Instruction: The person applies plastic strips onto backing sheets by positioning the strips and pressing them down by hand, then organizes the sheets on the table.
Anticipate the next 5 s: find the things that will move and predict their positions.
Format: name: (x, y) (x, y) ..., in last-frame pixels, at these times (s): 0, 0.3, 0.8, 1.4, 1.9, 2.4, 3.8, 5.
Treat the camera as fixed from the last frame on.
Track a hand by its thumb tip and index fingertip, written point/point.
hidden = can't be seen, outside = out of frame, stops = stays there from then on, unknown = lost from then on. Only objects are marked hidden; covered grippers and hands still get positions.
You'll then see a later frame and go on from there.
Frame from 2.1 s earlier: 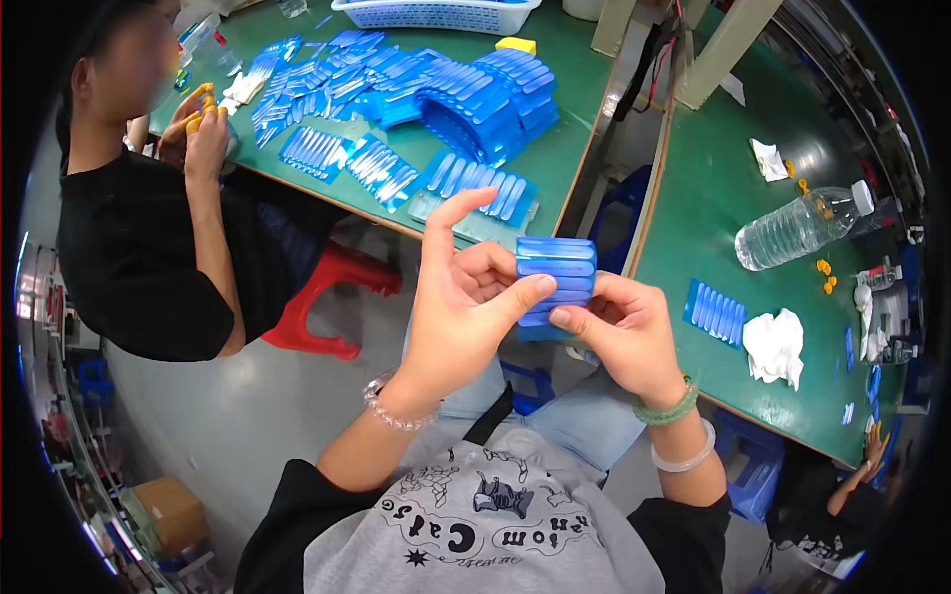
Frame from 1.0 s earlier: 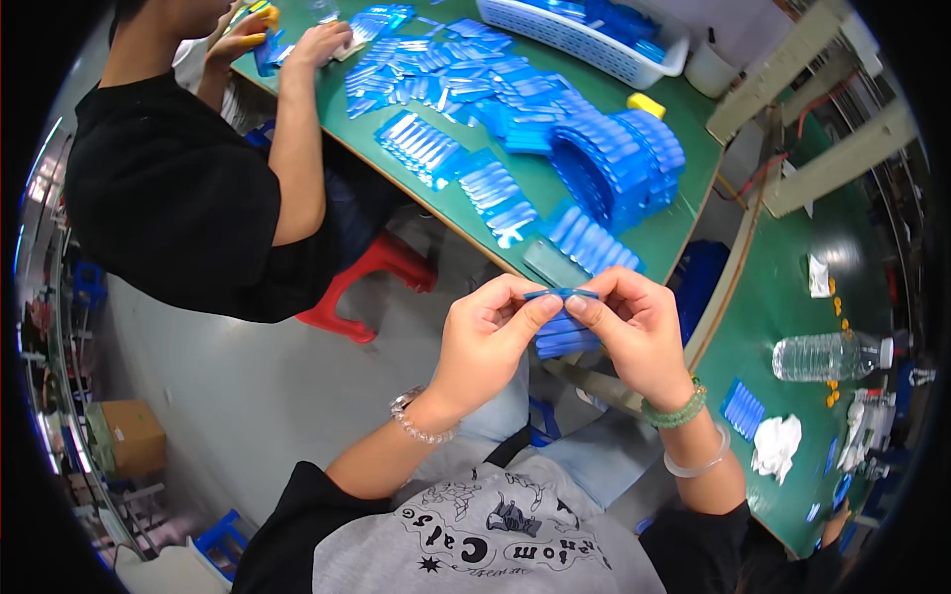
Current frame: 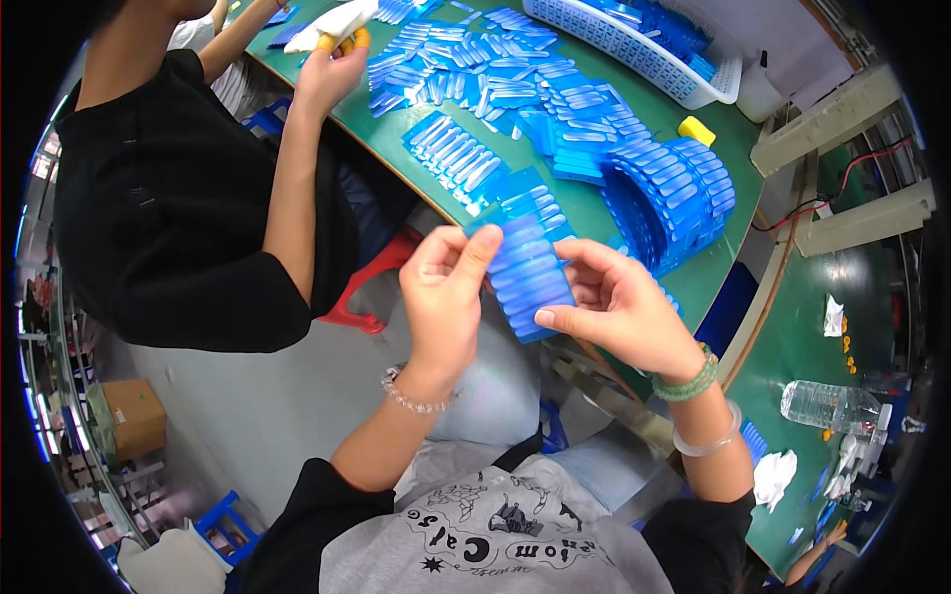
blue backing sheet with strips: (523, 273) (461, 162) stops
blue backing sheet with strips: (670, 301) (670, 301) (670, 301) (670, 301) (654, 328) (623, 270) (663, 337) (731, 471)
clear ridged plastic tray: (603, 314) (603, 314) (603, 314) (623, 340) (634, 357) (702, 343) (776, 347) (776, 347)
left hand: (494, 230)/(491, 243) (443, 134)/(422, 133) (532, 297)/(544, 265) (601, 309)/(616, 236) (611, 299)/(621, 216) (598, 276)/(572, 192) (631, 338)/(635, 305) (703, 481)/(728, 453)
right hand: (549, 299)/(538, 263) (568, 300)/(573, 257) (620, 366)/(649, 324) (624, 367)/(681, 303) (628, 387)/(686, 314) (686, 387)/(745, 349) (675, 333)/(680, 322) (726, 480)/(754, 454)

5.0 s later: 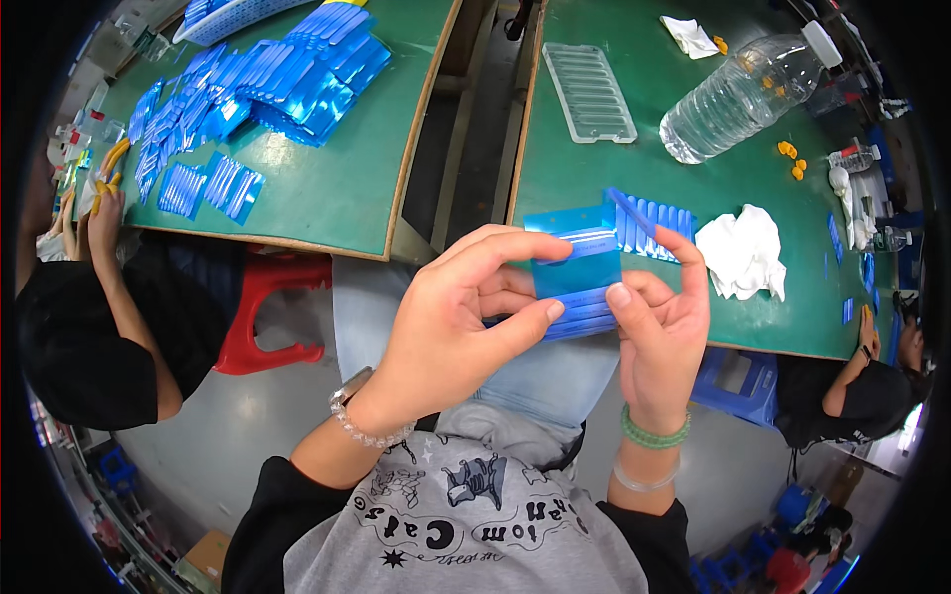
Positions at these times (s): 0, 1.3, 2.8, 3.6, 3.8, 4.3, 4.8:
blue backing sheet with strips: (574, 272) (581, 277) (619, 242) (617, 238) (610, 236) (515, 245) (455, 284)
narrow blue plastic strip: (633, 214) (648, 217) hidden hidden hidden hidden (448, 277)
left hand: (550, 311)/(558, 249) (579, 324)/(533, 184) (602, 279)/(547, 175) (600, 264)/(559, 192) (591, 263)/(548, 190) (504, 274)/(438, 197) (409, 275)/(368, 194)
right hand: (613, 291)/(653, 231) (606, 297)/(661, 230) (657, 263)/(659, 256) (649, 263)/(657, 257) (643, 259)/(649, 254) (530, 273)/(585, 197) (473, 285)/(465, 251)

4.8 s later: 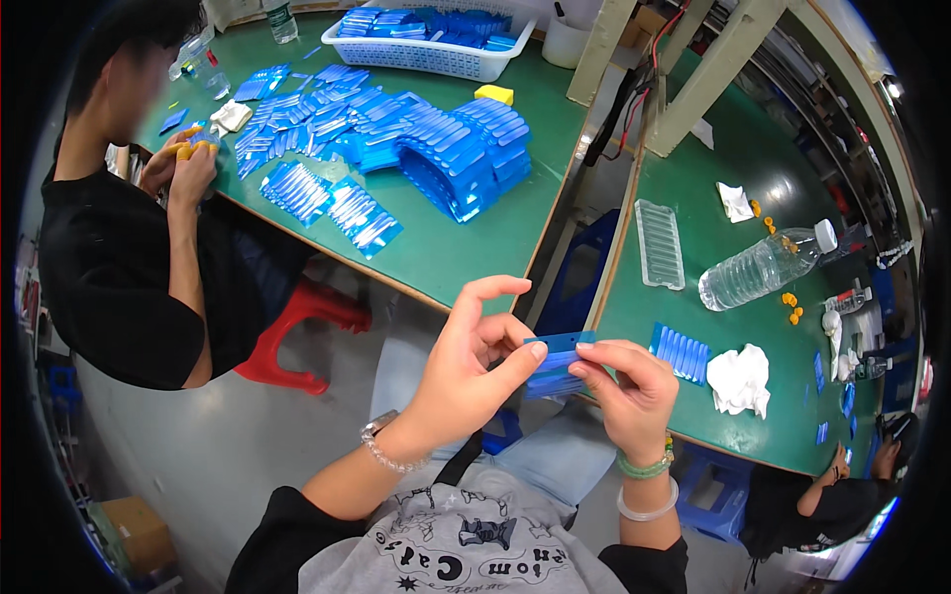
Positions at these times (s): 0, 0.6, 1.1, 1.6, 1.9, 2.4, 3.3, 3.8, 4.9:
blue backing sheet with strips: (557, 365) (535, 336) (554, 339) (575, 336) (579, 334) (579, 330) (563, 332) (550, 349) (447, 272)
narrow blue plastic strip: (559, 359) (552, 381) (558, 336) (576, 326) (578, 325) (579, 326) (564, 326) hidden hidden
left hand: (541, 352)/(520, 286) (518, 326)/(475, 259) (531, 336)/(496, 264) (546, 362)/(560, 316) (551, 363)/(563, 314) (555, 361)/(560, 318) (543, 351)/(530, 282) (549, 349)/(542, 310) (436, 266)/(431, 256)
right hand: (573, 368)/(578, 345) (578, 374)/(582, 366) (580, 350)/(584, 347) (595, 340)/(601, 332) (596, 343)/(604, 334) (595, 341)/(604, 332) (585, 343)/(608, 269) (565, 339)/(563, 337) (468, 284)/(469, 271)

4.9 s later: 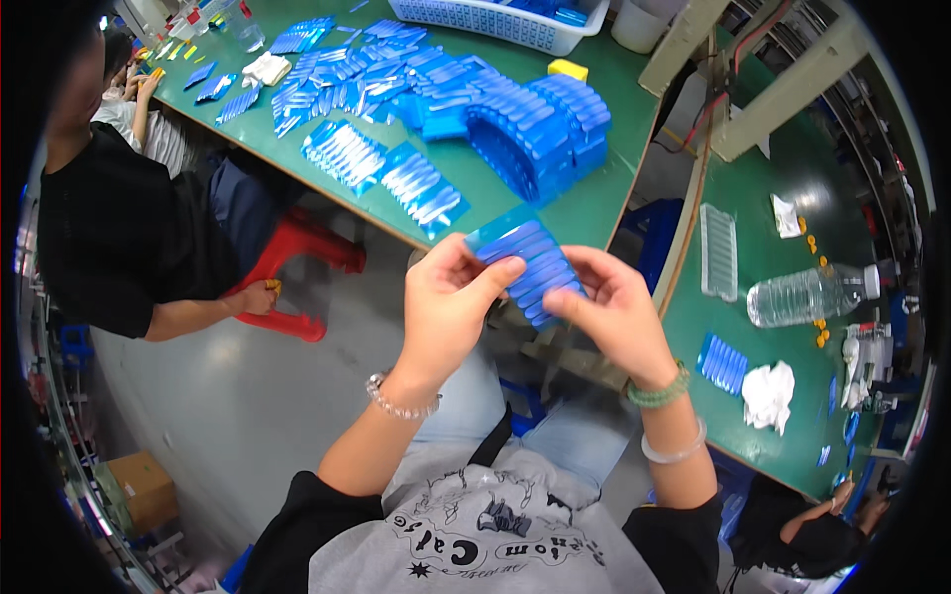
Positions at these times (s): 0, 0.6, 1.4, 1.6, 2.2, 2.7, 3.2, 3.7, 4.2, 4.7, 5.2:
blue backing sheet with strips: (528, 267) (476, 250) (505, 280) (514, 292) (541, 266) (538, 295) (534, 302) (487, 261) (385, 229) (345, 159) (331, 125)
left hand: (517, 260)/(511, 247) (468, 266)/(441, 210) (473, 256)/(457, 183) (476, 274)/(465, 203) (376, 247)/(376, 221) (501, 288)/(535, 197) (517, 310)/(548, 199) (465, 286)/(451, 184) (378, 245)/(351, 177) (317, 154)/(299, 120) (464, 144)/(497, 56)
right hand: (550, 284)/(548, 266) (504, 270)/(508, 252) (518, 280)/(526, 280) (528, 290)/(536, 288) (554, 267)/(574, 247) (541, 298)/(587, 247) (528, 307)/(559, 270) (502, 262)/(505, 265) (388, 199)/(396, 200) (419, 154)/(430, 123) (519, 224)/(617, 143)

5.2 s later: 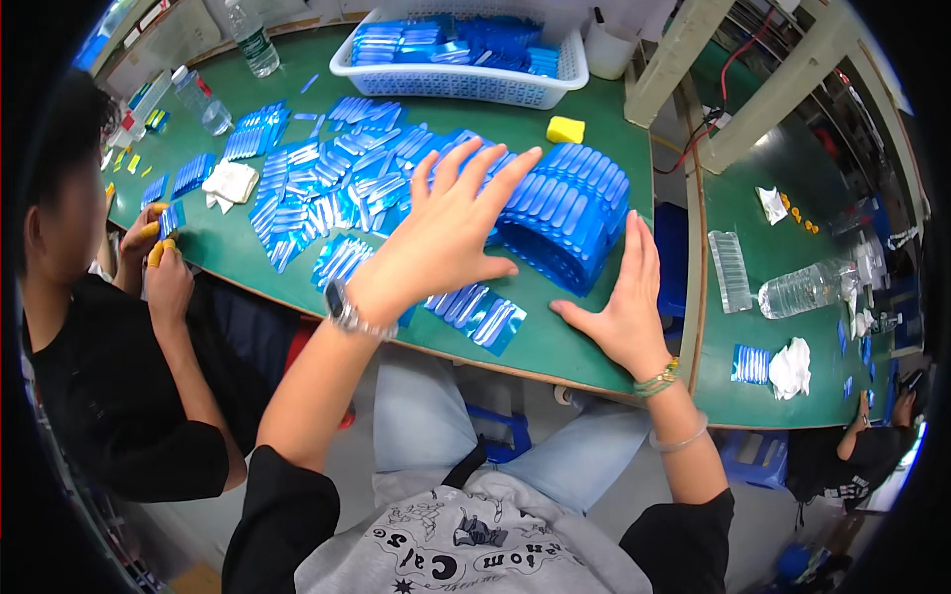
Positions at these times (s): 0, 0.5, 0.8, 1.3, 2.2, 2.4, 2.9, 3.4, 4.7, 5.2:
blue backing sheet with strips: (475, 310) (475, 310) (475, 310) (475, 310) (475, 310) (475, 310) (475, 310) (475, 310) (516, 323) (572, 268)
yellow sponge: (565, 131) (565, 131) (558, 139) (510, 116) stops
tall arched stack of blue sheets: (565, 212) (565, 212) (565, 212) (571, 207) (598, 156) (596, 140) (600, 130) (598, 127) (588, 137) (588, 137)
left hand: (501, 246)/(525, 153) (527, 137)/(554, 117) (545, 135)/(561, 141) (527, 260)/(599, 256) (587, 189)/(647, 193) (595, 172)/(652, 174) (598, 156)/(646, 158) (605, 165)/(654, 169) (406, 353)/(398, 311) (361, 342)/(338, 251)
right hand: (565, 307)/(643, 213) (656, 212)/(670, 177) (649, 200)/(644, 182) (570, 130)/(576, 177) (578, 87)/(584, 131) (582, 78)/(588, 118) (593, 69)/(598, 103) (614, 66)/(616, 90) (540, 386)/(536, 337) (428, 343)/(441, 261)

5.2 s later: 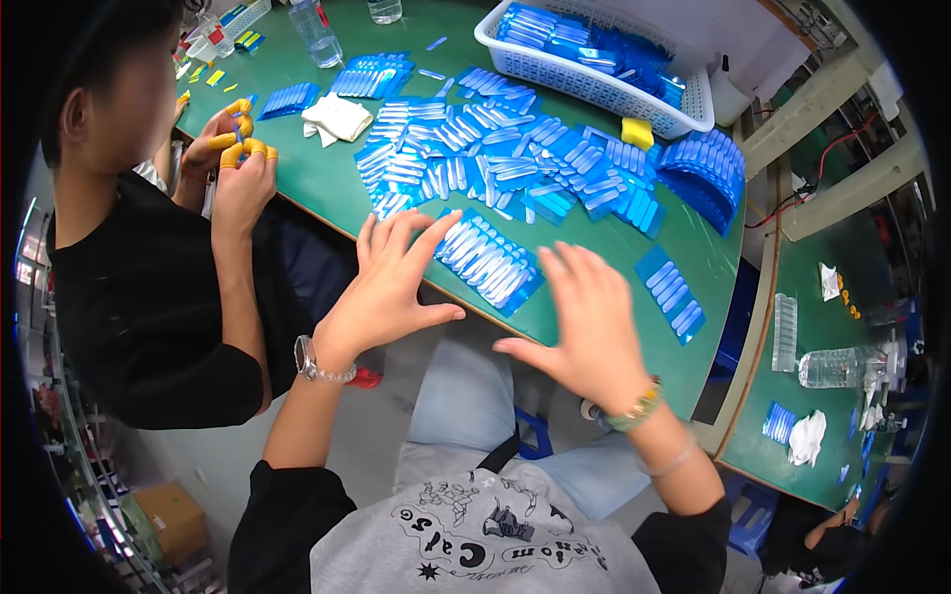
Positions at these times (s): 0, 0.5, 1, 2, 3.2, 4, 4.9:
thin stack of blue sheets: (486, 263) (470, 279) (537, 278) (606, 317) (624, 378) (631, 370) (655, 340)
left hand: (450, 312)/(454, 215) (439, 297)/(456, 237) (504, 297)/(521, 231) (590, 316)/(598, 303) (576, 375)/(593, 375) (604, 381)/(624, 368) (633, 373)/(622, 365)
right hand: (525, 330)/(561, 254) (485, 324)/(492, 249) (555, 302)/(563, 266) (619, 326)/(619, 315) (651, 392)/(660, 383) (643, 378)/(654, 370) (646, 377)/(692, 310)

